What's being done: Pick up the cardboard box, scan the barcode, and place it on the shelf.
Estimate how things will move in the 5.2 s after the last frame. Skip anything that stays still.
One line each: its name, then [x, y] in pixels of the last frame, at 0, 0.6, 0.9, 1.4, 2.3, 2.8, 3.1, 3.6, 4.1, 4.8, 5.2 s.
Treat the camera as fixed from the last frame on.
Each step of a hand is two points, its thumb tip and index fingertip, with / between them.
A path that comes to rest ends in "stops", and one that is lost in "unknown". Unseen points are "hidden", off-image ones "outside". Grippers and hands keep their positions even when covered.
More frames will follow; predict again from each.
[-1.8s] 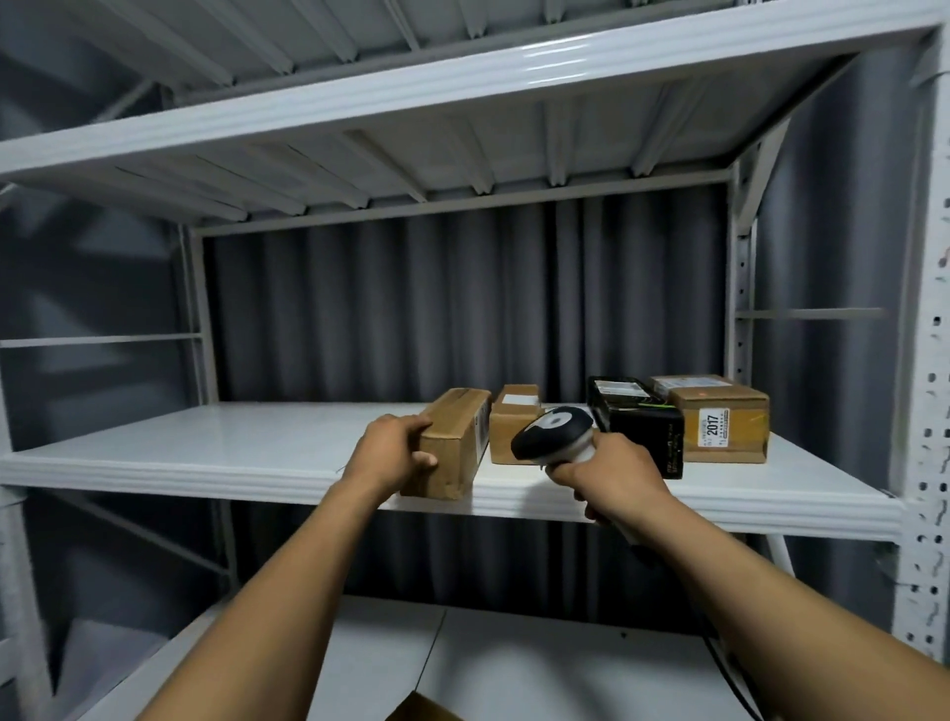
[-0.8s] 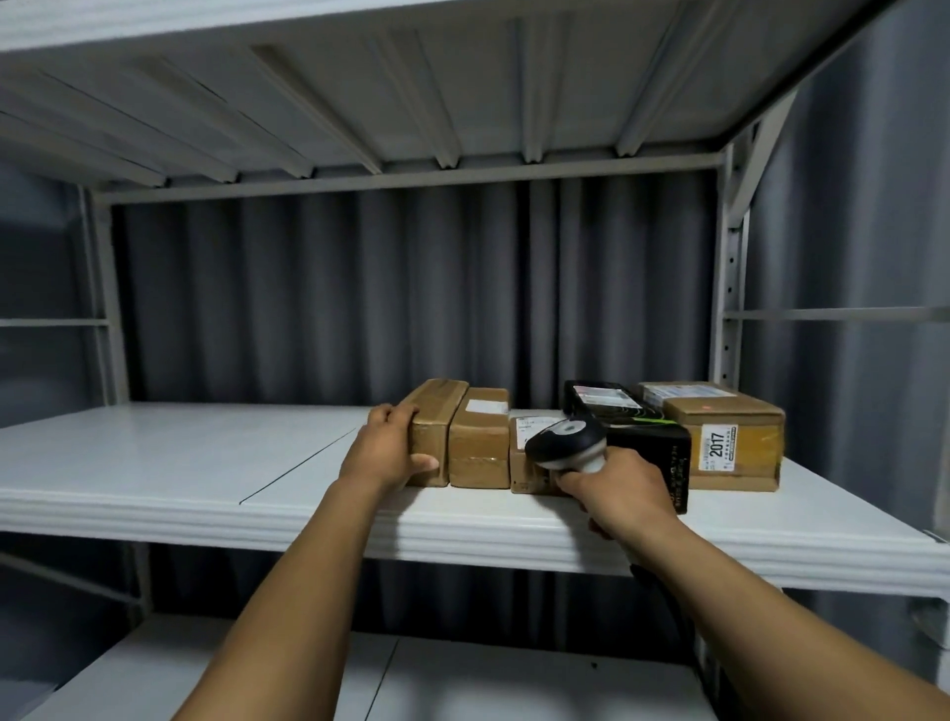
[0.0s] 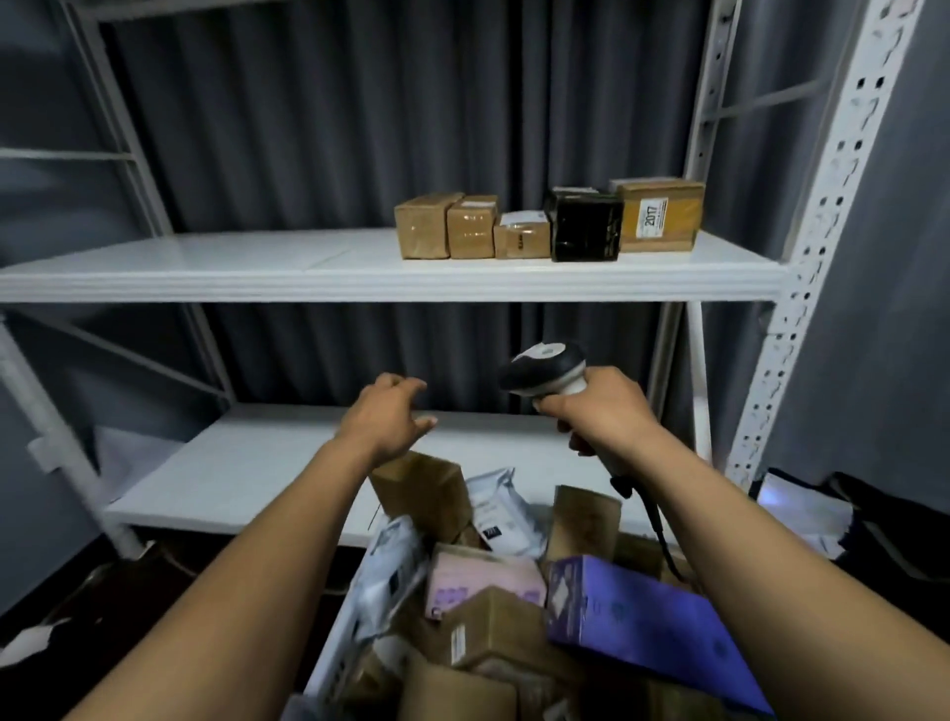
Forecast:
black and gray barcode scanner: [545, 372] [543, 452] [533, 451] [544, 453] [596, 467] [647, 445] [668, 446] [628, 411] [526, 238] [477, 224] [481, 209]
flat taped cardboard box with white label: [423, 494] [416, 488] [412, 495] [470, 487] [492, 468] [489, 471] [503, 482] [502, 459] [361, 309] [350, 244] [355, 237]
left hand: [434, 416]/[419, 379] [454, 479]/[435, 446] [464, 480]/[445, 456] [472, 471]/[451, 451] [485, 507]/[451, 466] [467, 486]/[443, 449] [480, 491]/[456, 452] [478, 461]/[452, 437] [326, 278]/[310, 303] [310, 208]/[300, 244] [376, 260]/[344, 211]
right hand: [541, 404]/[551, 409] [536, 474]/[550, 476] [526, 471]/[543, 477] [532, 483]/[543, 487] [578, 498]/[582, 494] [636, 480]/[650, 486] [655, 479]/[665, 487] [621, 447]/[633, 450] [512, 268]/[527, 281] [468, 248]/[482, 257] [479, 233]/[487, 236]

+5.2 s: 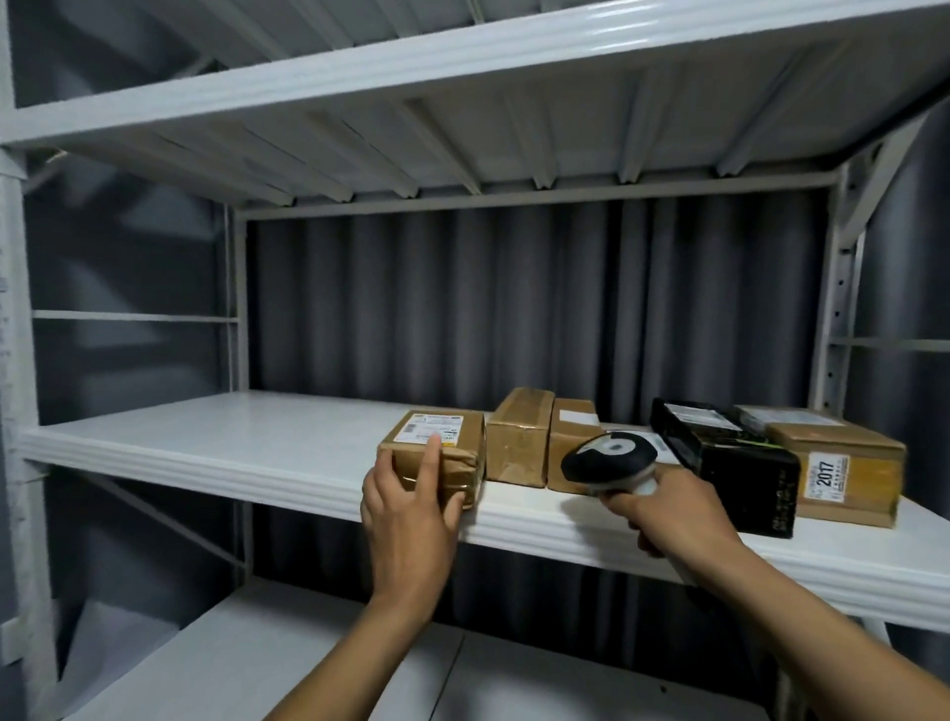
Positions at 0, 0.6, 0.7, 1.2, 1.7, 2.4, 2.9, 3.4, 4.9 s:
black and gray barcode scanner: [610, 462] [604, 459] [610, 462] [751, 682] outside outside outside outside outside
flat taped cardboard box with white label: [433, 452] [445, 433] [445, 433] [441, 441] stops
left hand: [460, 499]/[431, 437] [479, 465]/[461, 418] [481, 470]/[462, 421] [557, 653]/[533, 578] outside outside outside outside outside
right hand: [606, 494]/[617, 500] [596, 484]/[611, 494] [604, 489]/[617, 497] outside outside outside outside outside outside

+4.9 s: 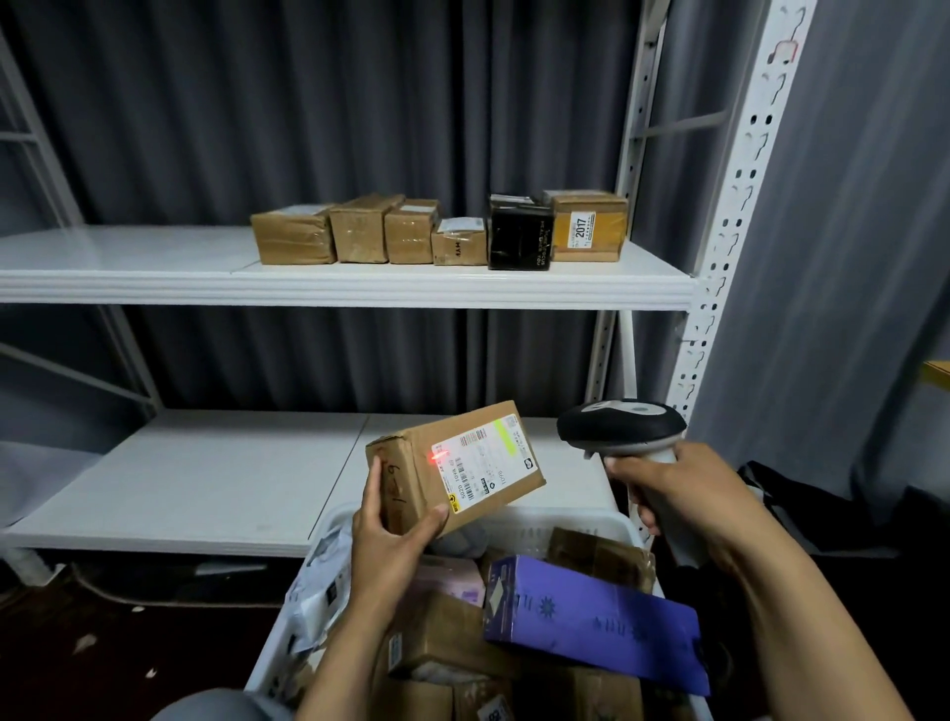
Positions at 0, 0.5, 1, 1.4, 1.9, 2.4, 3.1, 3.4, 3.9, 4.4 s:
black and gray barcode scanner: [623, 430] [563, 354] [603, 252] [722, 225] [776, 246] [761, 232] [749, 209] [747, 210] [714, 223] [687, 302]
cardboard box with red handwriting: [456, 468] [414, 380] [456, 225] [577, 207] [617, 222] [609, 214] [608, 232] [612, 228] [600, 226] [596, 235]
left hand: [446, 506]/[378, 453] [385, 409]/[328, 377] [453, 251]/[358, 212] [606, 242]/[518, 155] [661, 266]/[605, 179] [657, 241]/[573, 184] [633, 259]/[585, 193] [621, 237]/[611, 196] [611, 233]/[599, 198] [532, 318]/[532, 279]
right hand: [605, 461]/[626, 480] [541, 385]/[552, 394] [581, 283]/[591, 291] [690, 253]/[700, 266] [755, 273]/[767, 280] [744, 260]/[751, 267] [735, 237]/[736, 242] [733, 236]/[739, 242] [702, 245]/[708, 251] [678, 332]/[686, 335]

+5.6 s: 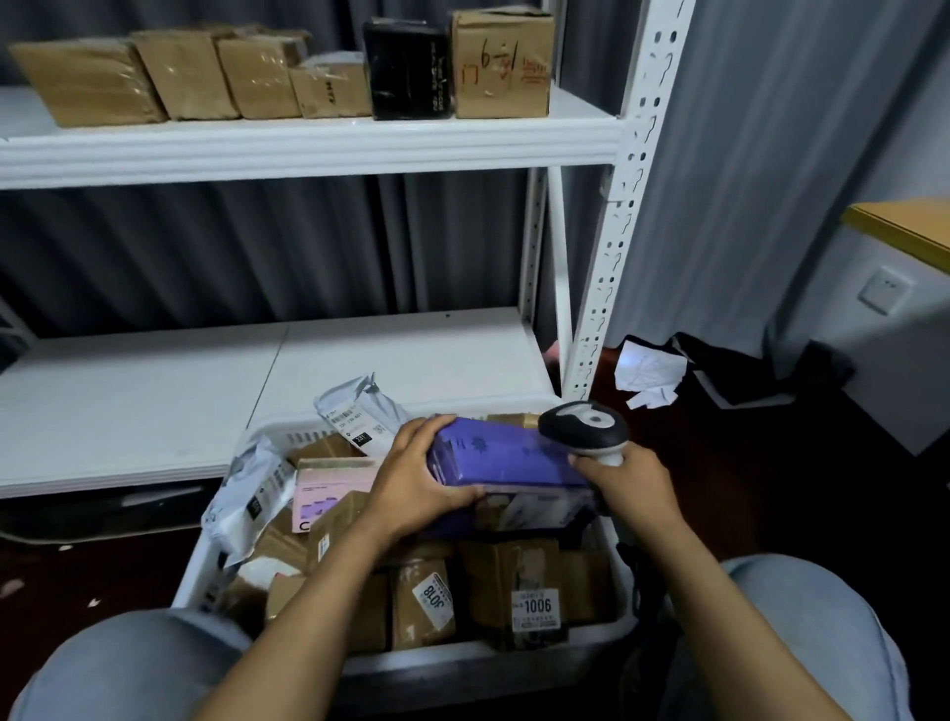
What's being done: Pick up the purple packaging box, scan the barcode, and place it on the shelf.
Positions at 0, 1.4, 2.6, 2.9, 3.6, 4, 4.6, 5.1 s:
black and gray barcode scanner: [585, 428] [475, 414] [500, 393] [396, 350] outside [17, 35] [142, 27] [152, 37]
purple packaging box: [508, 455] [348, 456] [351, 460] [291, 436] outside outside outside outside
left hand: [478, 488]/[452, 413] [323, 500]/[237, 453] [303, 491]/[228, 460] [258, 468]/[164, 445] outside outside [16, 112]/outside [48, 86]/outside
right hand: [567, 457]/[576, 458] [462, 448]/[472, 442] [497, 430]/[509, 444] [394, 390]/[405, 395] outside/[14, 148] [31, 92]/[60, 110] [144, 67]/[162, 75] [146, 70]/[174, 83]

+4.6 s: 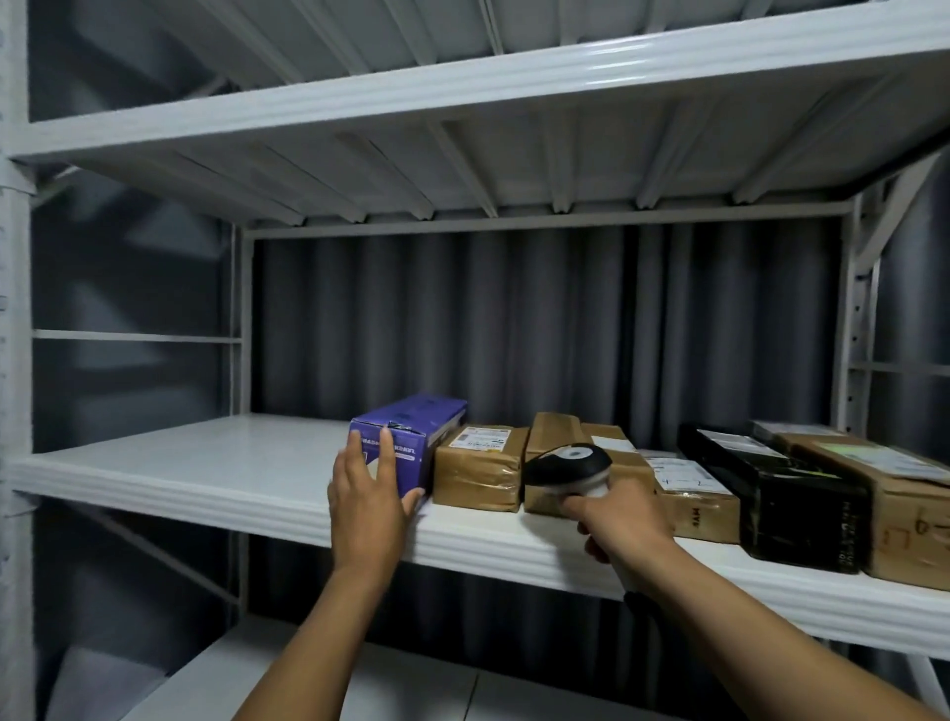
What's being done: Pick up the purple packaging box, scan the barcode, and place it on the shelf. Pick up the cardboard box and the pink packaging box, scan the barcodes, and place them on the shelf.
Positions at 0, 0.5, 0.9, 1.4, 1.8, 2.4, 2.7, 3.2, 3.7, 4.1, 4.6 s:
black and gray barcode scanner: [568, 470] [557, 465] [603, 499] outside outside outside outside outside outside outside outside
left hand: [420, 501]/[382, 440] [448, 481]/[416, 444] [467, 517]/[436, 468] outside outside outside outside outside outside outside outside
right hand: [560, 500]/[571, 507] [545, 491]/[560, 501] [596, 535]/[611, 541] outside outside outside outside outside outside outside outside

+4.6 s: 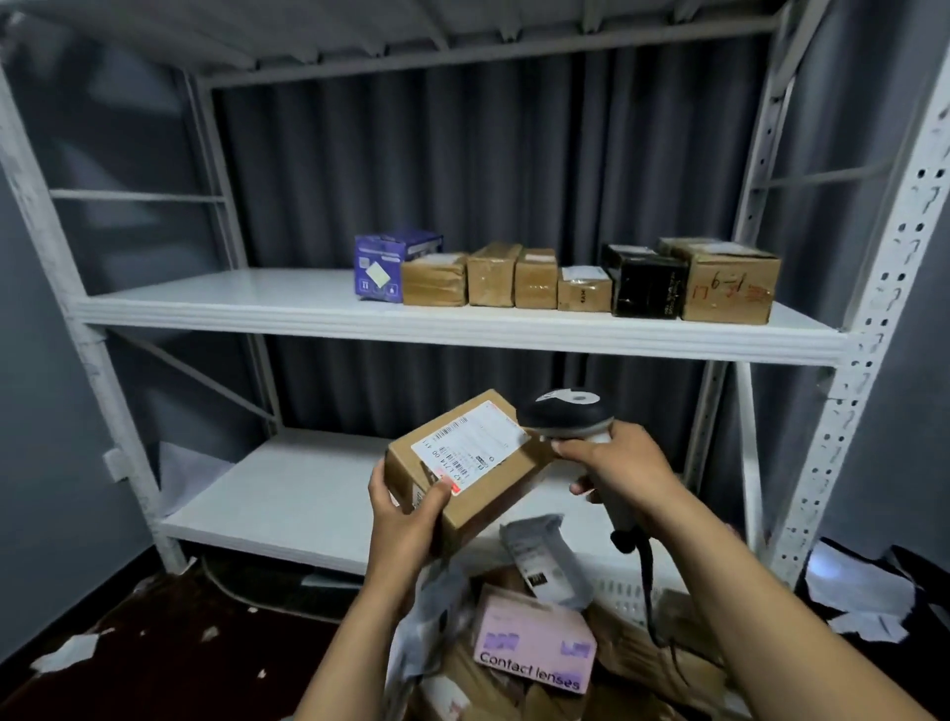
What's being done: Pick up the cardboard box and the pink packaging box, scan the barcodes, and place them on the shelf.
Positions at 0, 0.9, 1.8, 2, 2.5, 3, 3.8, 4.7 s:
black and gray barcode scanner: [566, 415] [588, 315] [555, 274] [547, 282] [538, 282] [551, 295] [626, 538] [612, 562]
cardboard box with red-marked white label: [469, 467] [503, 368] [419, 280] [426, 280] [430, 282] [427, 289] stops
left hand: [447, 478]/[395, 448] [509, 405]/[452, 329] [458, 287]/[387, 266] [462, 297]/[395, 263] [446, 302]/[408, 258] [453, 316]/[431, 271] [515, 606]/[505, 565] [523, 621]/[512, 561]
right hand: [553, 443]/[557, 441] [572, 344]/[580, 335] [545, 294]/[551, 289] [538, 302]/[546, 300] [531, 305]/[540, 301] [549, 320]/[560, 318] [626, 570]/[636, 567] [611, 590]/[628, 598]

